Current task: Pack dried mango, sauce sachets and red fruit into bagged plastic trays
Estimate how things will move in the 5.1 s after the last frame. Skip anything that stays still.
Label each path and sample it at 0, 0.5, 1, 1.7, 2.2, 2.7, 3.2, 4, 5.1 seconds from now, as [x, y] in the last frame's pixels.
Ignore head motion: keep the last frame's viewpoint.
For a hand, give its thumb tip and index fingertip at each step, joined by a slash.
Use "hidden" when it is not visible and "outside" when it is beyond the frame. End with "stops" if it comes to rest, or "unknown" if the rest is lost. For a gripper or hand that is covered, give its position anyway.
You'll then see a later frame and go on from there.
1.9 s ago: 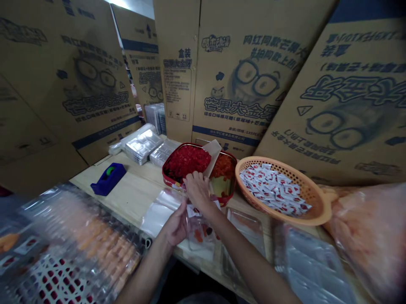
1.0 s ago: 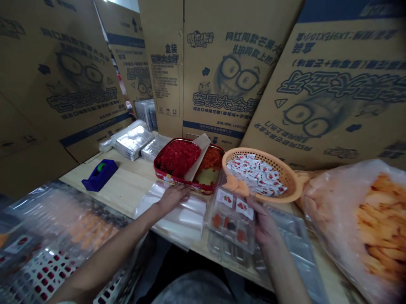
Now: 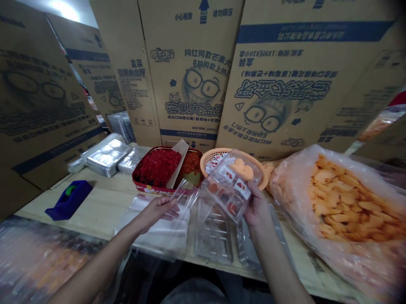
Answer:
filled clear plastic tray: [230, 186] [215, 174] [216, 177] [210, 182] [208, 183] [209, 179] [208, 183] [208, 183] [185, 194]
clear plastic bag: [170, 215] [189, 220] [191, 218] [187, 222] [185, 219] [185, 218] [184, 218] [187, 215] [177, 224]
left hand: [178, 201]/[177, 209] [188, 223]/[177, 219] [185, 216]/[176, 218] [184, 216]/[180, 216] [178, 209]/[174, 209] [179, 208]/[176, 205] [175, 209]/[171, 204] [174, 209]/[170, 201] [175, 191]/[178, 190]
right hand: [244, 181]/[243, 176] [232, 171]/[231, 167] [231, 176]/[233, 171] [225, 180]/[227, 177] [224, 180]/[225, 176] [223, 179]/[224, 174] [222, 181]/[225, 178] [221, 181]/[224, 179] [200, 179]/[199, 177]

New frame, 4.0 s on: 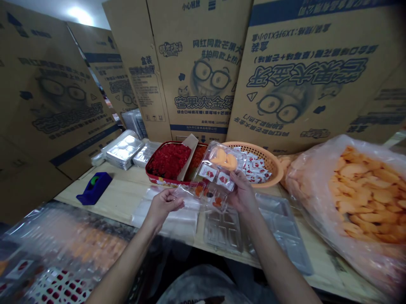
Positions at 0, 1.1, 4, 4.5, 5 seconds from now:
filled clear plastic tray: [218, 176] [195, 185] outside hidden hidden
clear plastic bag: [197, 205] [188, 213] outside hidden hidden
left hand: [184, 199]/[180, 192] [184, 182]/[188, 181] unknown
right hand: [231, 173]/[233, 171] [209, 170]/[208, 169] unknown

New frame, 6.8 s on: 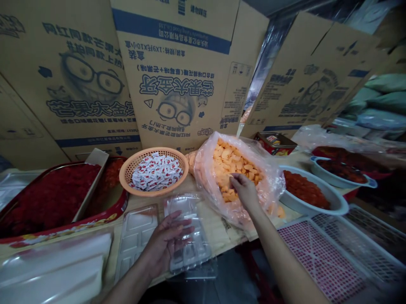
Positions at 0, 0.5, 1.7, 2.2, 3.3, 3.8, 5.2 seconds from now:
clear plastic compartment tray: [187, 231] [187, 231] [153, 230] [120, 230] [86, 235] [77, 245] outside
dried mango pieces: [232, 180] [184, 207] [152, 204] [113, 207] [64, 216] [50, 224] outside
white and red sauce sachet: hidden hidden hidden hidden [86, 219] [49, 252] outside
white and red sauce sachet: hidden hidden hidden hidden [112, 214] [89, 213] outside
left hand: [184, 226]/[181, 213] [186, 232]/[184, 213] [148, 239]/[147, 210] [103, 244]/[107, 216] [60, 259]/[64, 225] [44, 275]/[47, 235] outside
right hand: [230, 178]/[227, 178] [194, 209]/[184, 209] [163, 195]/[160, 197] [153, 182]/[152, 178] [89, 213]/[94, 213] [84, 200]/[79, 198] [93, 204]/[94, 203]

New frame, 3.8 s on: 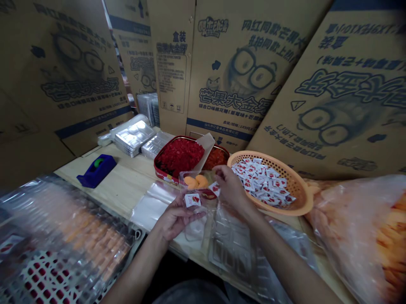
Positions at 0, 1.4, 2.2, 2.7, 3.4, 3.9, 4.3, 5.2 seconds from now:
clear plastic compartment tray: [195, 203] [150, 188] [155, 187] [151, 186] [153, 185] [153, 187] [149, 186] [139, 187]
dried mango pieces: [196, 182] [140, 173] [144, 173] [141, 173] [146, 172] [146, 173] [140, 173] [130, 173]
white and red sauce sachet: [193, 200] [140, 189] [144, 189] [140, 188] [146, 187] [146, 188] [139, 188] [129, 189]
white and red sauce sachet: [215, 188] [155, 181] [158, 181] [155, 180] [161, 181] [161, 180] [154, 181] [145, 181]
orange-red dried fruit piece: hidden [207, 174] [170, 196] [166, 194] [164, 193] [165, 194] [166, 194] [157, 192]
orange-red dried fruit piece: hidden hidden hidden hidden [158, 194] [148, 205] [144, 204] [135, 204]
left hand: [192, 215]/[191, 187] [140, 200]/[137, 179] [144, 201]/[141, 179] [141, 199]/[137, 177] [147, 198]/[143, 177] [145, 198]/[144, 177] [138, 197]/[135, 178] [130, 198]/[124, 178]
right hand: [215, 176]/[211, 172] [205, 178]/[205, 177] [198, 179]/[195, 181] unknown

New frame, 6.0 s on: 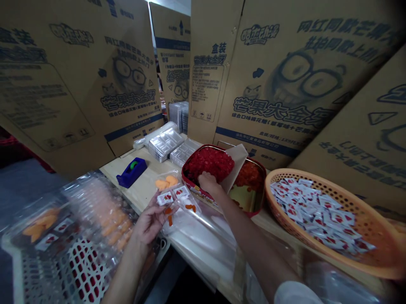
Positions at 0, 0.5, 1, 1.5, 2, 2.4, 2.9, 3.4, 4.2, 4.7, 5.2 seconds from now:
clear plastic compartment tray: [175, 198] [182, 198] [185, 205] [193, 213] [198, 215] [208, 218] [214, 224] [213, 223] [291, 274] [313, 278] [347, 256]
dried mango pieces: [167, 182] [172, 182] [180, 186] [187, 191] [194, 195] [203, 197] [204, 199] [207, 197] [308, 240] [341, 247] [381, 245]
white and red sauce sachet: [166, 198] [171, 198] [179, 203] [183, 209] [189, 212] [199, 213] [207, 216] [204, 215] [279, 249] [306, 249] [331, 234]
white and red sauce sachet: [181, 193] [186, 192] [194, 198] [200, 206] [206, 211] [216, 213] [219, 215] [222, 217] [312, 276] [343, 286] [362, 269]
orange-red dried fruit piece: [191, 208] [197, 207] [203, 216] [210, 226] [215, 232] [225, 238] [232, 242] [229, 246] outside outside [323, 282]
orange-red dried fruit piece: [169, 216] [175, 214] [182, 222] [185, 230] [190, 234] [198, 237] [207, 240] [201, 240] [260, 268] [278, 259] [292, 234]
dark red dried fruit piece: hidden [203, 188] [194, 226] [197, 235] [203, 241] [211, 245] [220, 249] [215, 251] [274, 295] [292, 290] [299, 258]
clear plastic tray lid: [268, 286] [268, 286] [268, 286] [268, 286] [277, 284] [284, 295] [219, 227] [217, 227] [304, 287] [332, 294] [381, 278]
clear plastic bag: [204, 241] [204, 241] [204, 241] [204, 241] [204, 241] [204, 241] [204, 241] [204, 241] [200, 230] [214, 234] [221, 248]
left hand: [165, 208]/[161, 187] [171, 208]/[168, 187] [178, 214]/[176, 190] [182, 221]/[182, 197] [189, 225]/[186, 200] [197, 227]/[195, 201] [203, 211]/[206, 203] [204, 222]/[203, 200] [215, 223]/[218, 218] [222, 212]/[219, 205] [235, 234]/[230, 238]
right hand: [202, 183]/[198, 183] [203, 188]/[201, 189] [196, 221]/[185, 207] [264, 236]/[260, 225] [264, 230]/[260, 220] [269, 225]/[260, 230] [200, 179]/[202, 182] [213, 188]/[216, 180] [314, 265]/[315, 258] [342, 271]/[341, 265] [374, 260]/[365, 249]

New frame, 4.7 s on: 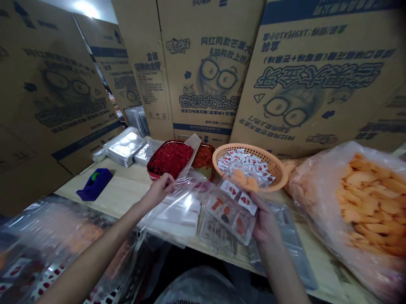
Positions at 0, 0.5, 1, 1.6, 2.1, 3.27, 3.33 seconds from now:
clear plastic compartment tray: [235, 205] [247, 184] [227, 161] [223, 161] [219, 164] [196, 192] [196, 195]
dried mango pieces: [245, 181] [258, 171] [247, 150] [242, 149] [236, 154] [197, 170] [199, 173]
white and red sauce sachet: [230, 190] [239, 175] [227, 153] [220, 154] [217, 159] [187, 188] [189, 190]
white and red sauce sachet: [247, 202] [253, 188] [238, 165] [231, 166] [229, 173] [203, 190] [204, 193]
orange-red dried fruit piece: [240, 225] [239, 204] [222, 176] [214, 181] [210, 181] [207, 216] [206, 220]
orange-red dried fruit piece: [217, 203] [222, 184] [210, 158] [202, 162] hidden [182, 209] [182, 211]
dark red dried fruit piece: [225, 218] [227, 197] [213, 169] [205, 172] [201, 173] hidden hidden
clear plastic tray lid: [235, 205] [248, 184] [229, 161] [226, 160] [221, 163] [196, 192] [196, 195]
clear plastic bag: [174, 205] [182, 213] [190, 211] [195, 215] [189, 207] [185, 234] [182, 236]
left hand: [177, 186]/[175, 183] [187, 198]/[186, 204] [191, 211]/[184, 208] [193, 212]/[188, 210] [185, 201]/[181, 204] [186, 195]/[190, 190] [185, 196]/[189, 191]
right hand: [246, 194]/[246, 191] [256, 180]/[253, 177] [245, 158]/[242, 154] [240, 160]/[240, 155] [233, 167]/[236, 163] [215, 164]/[215, 157] [212, 164]/[212, 157]

